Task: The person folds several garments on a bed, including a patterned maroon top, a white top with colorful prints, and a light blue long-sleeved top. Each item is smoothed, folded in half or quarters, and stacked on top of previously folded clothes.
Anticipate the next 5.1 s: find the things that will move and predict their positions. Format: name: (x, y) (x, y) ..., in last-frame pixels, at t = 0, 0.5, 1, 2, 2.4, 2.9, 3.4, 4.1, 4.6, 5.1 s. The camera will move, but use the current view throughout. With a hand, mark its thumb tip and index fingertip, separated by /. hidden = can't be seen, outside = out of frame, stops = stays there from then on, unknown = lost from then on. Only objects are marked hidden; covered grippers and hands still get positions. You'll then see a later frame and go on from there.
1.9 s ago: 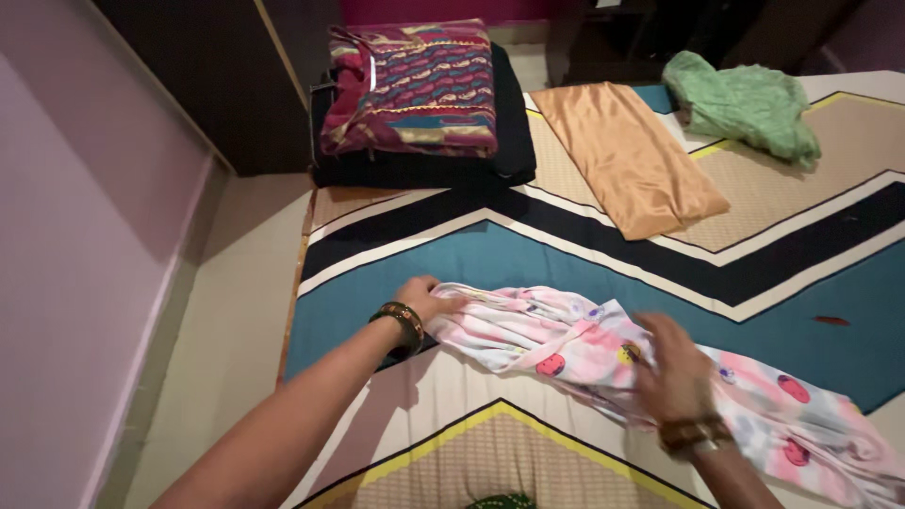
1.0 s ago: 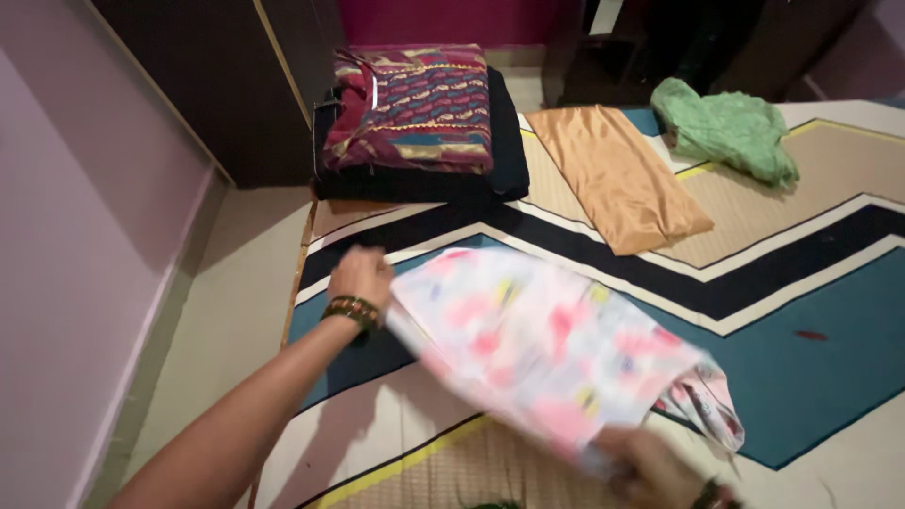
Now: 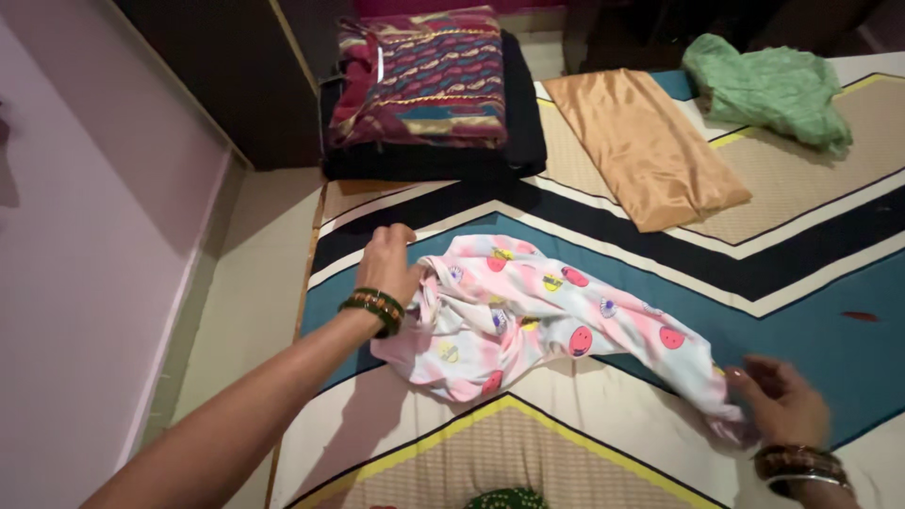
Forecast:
white and pink top with colorful prints: (523, 318) (547, 306) (805, 217) (560, 289) (567, 279) (843, 347) (643, 344) (639, 353) (671, 289) (794, 209)
left hand: (416, 261)/(413, 242) (522, 277)/(512, 281) (562, 4)/(554, 1) (575, 372)/(577, 331) (573, 321)/(583, 310) outside (485, 337)/(495, 313) (482, 317)/(447, 307) (533, 183)/(538, 193) (599, 104)/(603, 102)
right hand: (742, 372)/(755, 368) (705, 394)/(724, 365) outside (599, 378)/(604, 335) (679, 328)/(677, 341) outside (639, 153)/(640, 140) (750, 469)/(834, 479) (898, 368)/(858, 357) outside

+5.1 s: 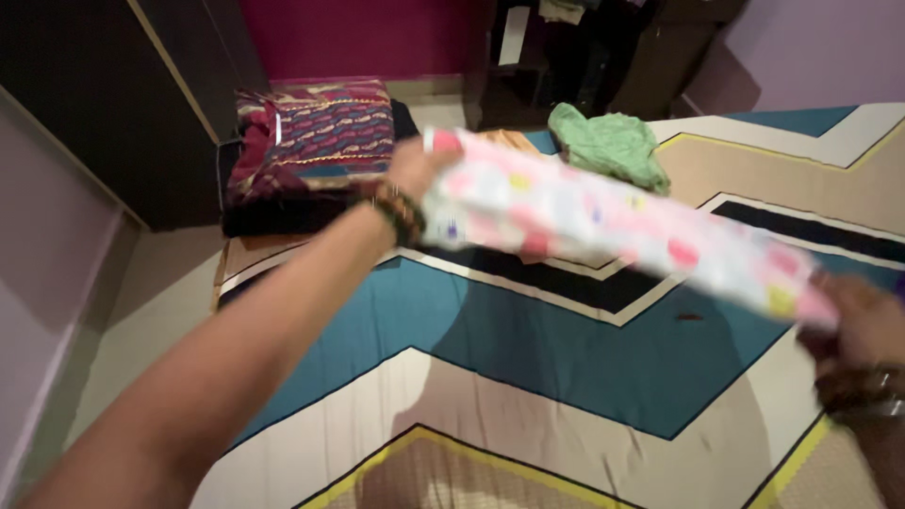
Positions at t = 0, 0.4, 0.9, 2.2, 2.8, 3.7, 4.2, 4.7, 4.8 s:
white and pink top with colorful prints: (615, 226) (568, 350) (567, 346) (575, 346) (578, 392) (562, 382) (576, 388) stops
left hand: (460, 155)/(465, 153) (413, 369)/(402, 353) (414, 388)/(413, 348) (434, 341)/(411, 335) (404, 397)/(395, 381) (503, 379)/(508, 342) (494, 413)/(484, 353) (432, 414)/(458, 384) (433, 413)/(455, 381)
right hand: (818, 306)/(819, 297) (703, 465)/(712, 453) (697, 475)/(697, 454) (678, 448)/(726, 455) (728, 498)/(769, 487) (619, 434)/(623, 399) (659, 474)/(699, 430) outside/(671, 461) outside/(673, 458)

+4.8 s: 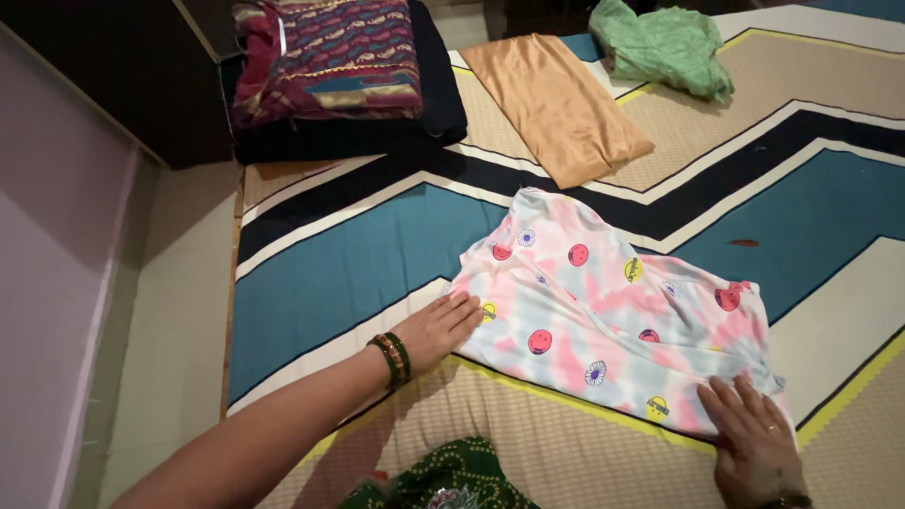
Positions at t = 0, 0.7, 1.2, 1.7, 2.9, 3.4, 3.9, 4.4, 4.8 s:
white and pink top with colorful prints: (608, 318) (614, 326) (604, 324) (603, 338) (594, 337) (595, 342) (596, 345) stops
left hand: (460, 343)/(482, 312) (545, 212)/(553, 184) (500, 203)/(509, 187) (463, 244)/(474, 235) (476, 264)/(466, 260) (464, 278)/(450, 265) (471, 262)/(455, 272) (464, 254)/(449, 248) (497, 262)/(488, 255)
right hand: (727, 439)/(706, 387) (723, 293)/(728, 270) (738, 288)/(749, 290) (777, 362)/(778, 354) (707, 332)/(734, 354) (766, 347)/(769, 353) (736, 343)/(741, 356) (768, 343)/(789, 351) (706, 317)/(710, 313)

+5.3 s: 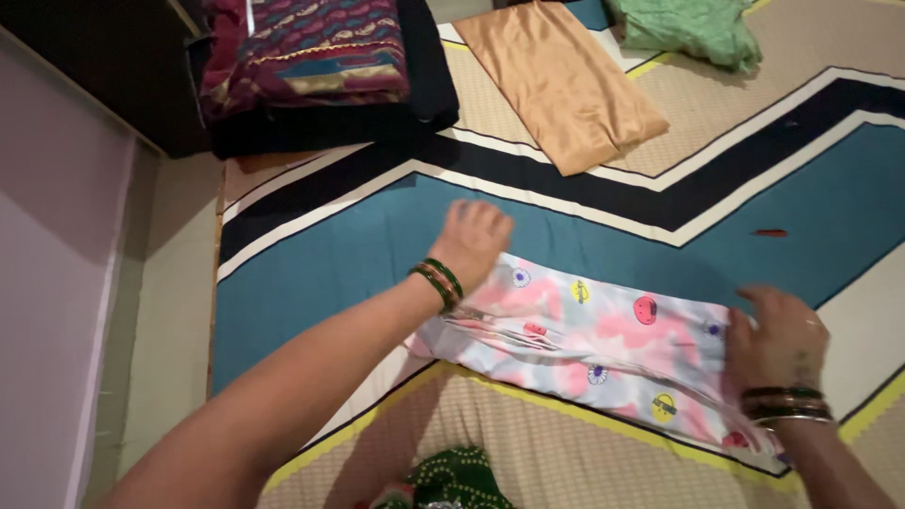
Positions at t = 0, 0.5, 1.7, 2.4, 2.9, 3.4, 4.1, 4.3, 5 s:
white and pink top with colorful prints: (601, 349) (620, 354) (510, 322) (513, 317) (513, 322) (501, 315) (506, 320) (540, 272) (532, 314)
left hand: (498, 249)/(503, 235) (535, 317)/(518, 260) (443, 244)/(453, 274) (473, 289)/(452, 272) (468, 267)/(454, 269) (503, 310)/(494, 262) (482, 283)/(474, 271) (480, 271)/(484, 234) (481, 327)/(472, 290)
right hand: (728, 309)/(736, 292) (676, 355)/(728, 320) (583, 282)/(590, 261) (602, 317)/(628, 302) (603, 316)/(625, 303) (518, 327)/(551, 287) (582, 309)/(588, 308) (624, 301)/(627, 282) (586, 356)/(590, 331)

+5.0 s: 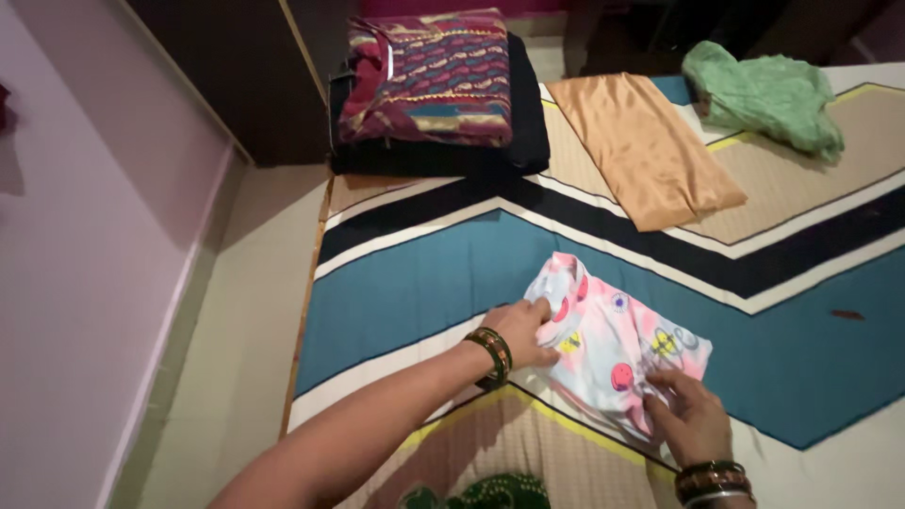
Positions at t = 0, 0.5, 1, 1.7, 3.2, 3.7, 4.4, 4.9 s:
white and pink top with colorful prints: (611, 344) (611, 341) (619, 337) (452, 15) (435, 59) stops
left hand: (548, 351)/(541, 316) (523, 322)/(515, 299) (573, 322)/(547, 290) (404, 44)/(374, 33) (902, 301)/(881, 271) outside outside outside
right hand: (645, 396)/(650, 373) (666, 382)/(693, 376) (657, 347)/(669, 353) (522, 23)/(535, 11) outside outside outside outside

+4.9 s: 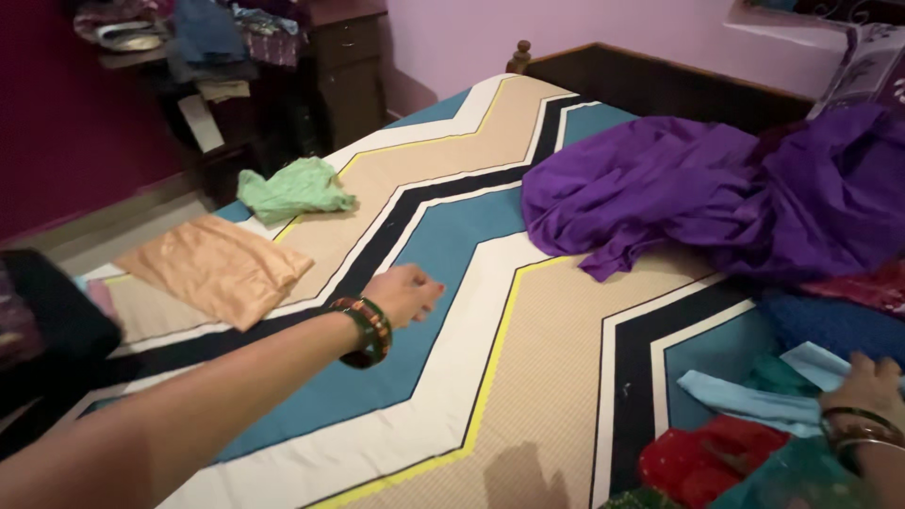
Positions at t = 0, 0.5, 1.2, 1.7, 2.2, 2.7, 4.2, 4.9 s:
light blue long-sleeved top: (799, 396) (852, 385) (388, 465) (321, 445) (329, 448) (192, 495) (120, 507) outside
left hand: (442, 287)/(430, 294) (438, 288)/(431, 298) (348, 336)/(360, 360) (132, 418)/(135, 419) (282, 469)/(288, 436) (257, 335)/(269, 339) (257, 382)/(266, 376) (248, 429)/(244, 415)
right hand: (824, 389)/(856, 354) (796, 326)/(813, 340) (278, 382)/(273, 377) (397, 478)/(398, 424) (375, 461)/(380, 452) (327, 415)/(350, 388) (324, 406)/(331, 388) (301, 438)/(306, 421)

